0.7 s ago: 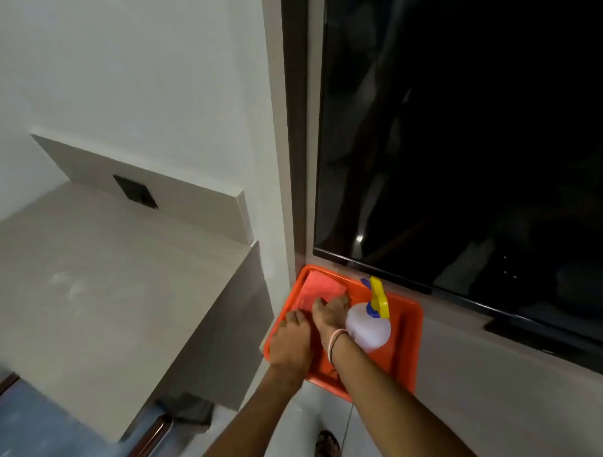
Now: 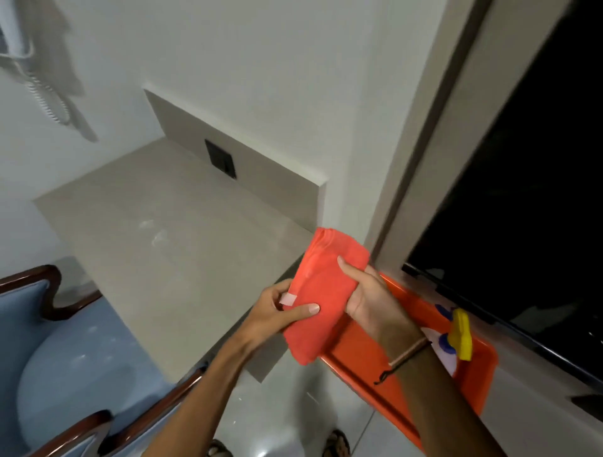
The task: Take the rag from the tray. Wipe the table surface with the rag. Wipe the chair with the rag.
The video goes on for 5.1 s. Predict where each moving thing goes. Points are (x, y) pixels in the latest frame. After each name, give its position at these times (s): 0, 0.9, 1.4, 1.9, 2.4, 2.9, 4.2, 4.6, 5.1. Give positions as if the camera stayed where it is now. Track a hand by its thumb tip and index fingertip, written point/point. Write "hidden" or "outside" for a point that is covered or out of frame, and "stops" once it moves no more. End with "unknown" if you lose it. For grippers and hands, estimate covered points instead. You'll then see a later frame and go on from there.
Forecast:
folded red-orange rag: (323, 294) (193, 285) (158, 220) (112, 219) (186, 282) (125, 211) (131, 246) (63, 320) (115, 341)
left hand: (317, 308)/(312, 291) (115, 271)/(115, 267) (90, 232)/(83, 221) (86, 232)/(74, 221) (83, 229)/(77, 222) (56, 230)/(50, 221) (63, 315)/(56, 302) (0, 372)/outside (41, 387)/(31, 375)
right hand: (336, 260)/(327, 257) (172, 268)/(211, 266) (138, 223)/(163, 204) (106, 229)/(98, 211) (171, 290)/(189, 259) (100, 221)/(121, 195) (117, 251)/(123, 235) (74, 314)/(57, 302) (98, 351)/(117, 327)

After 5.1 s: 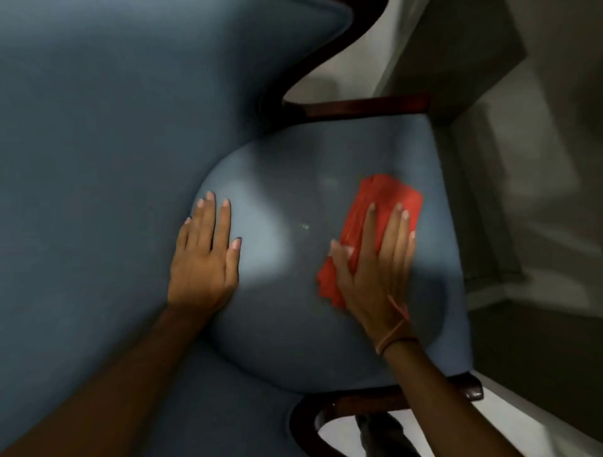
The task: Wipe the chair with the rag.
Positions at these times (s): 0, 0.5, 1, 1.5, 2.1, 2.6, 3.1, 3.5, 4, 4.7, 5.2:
folded red-orange rag: (370, 240) (327, 307) (324, 234) (329, 274) (230, 206) (259, 310) (124, 435) outside outside outside outside
left hand: (231, 239)/(219, 204) (228, 238)/(220, 201) (258, 217)/(247, 189) (348, 271)/(352, 229) (231, 210)/(246, 167) (236, 291)/(210, 260) unknown
right hand: (338, 241)/(377, 211) (325, 332)/(316, 284) (342, 208)/(343, 182) (377, 177)/(385, 145) (372, 182)/(389, 145) (313, 222)/(314, 210) outside/(54, 313) outside outside/(42, 91) outside/(61, 150) outside

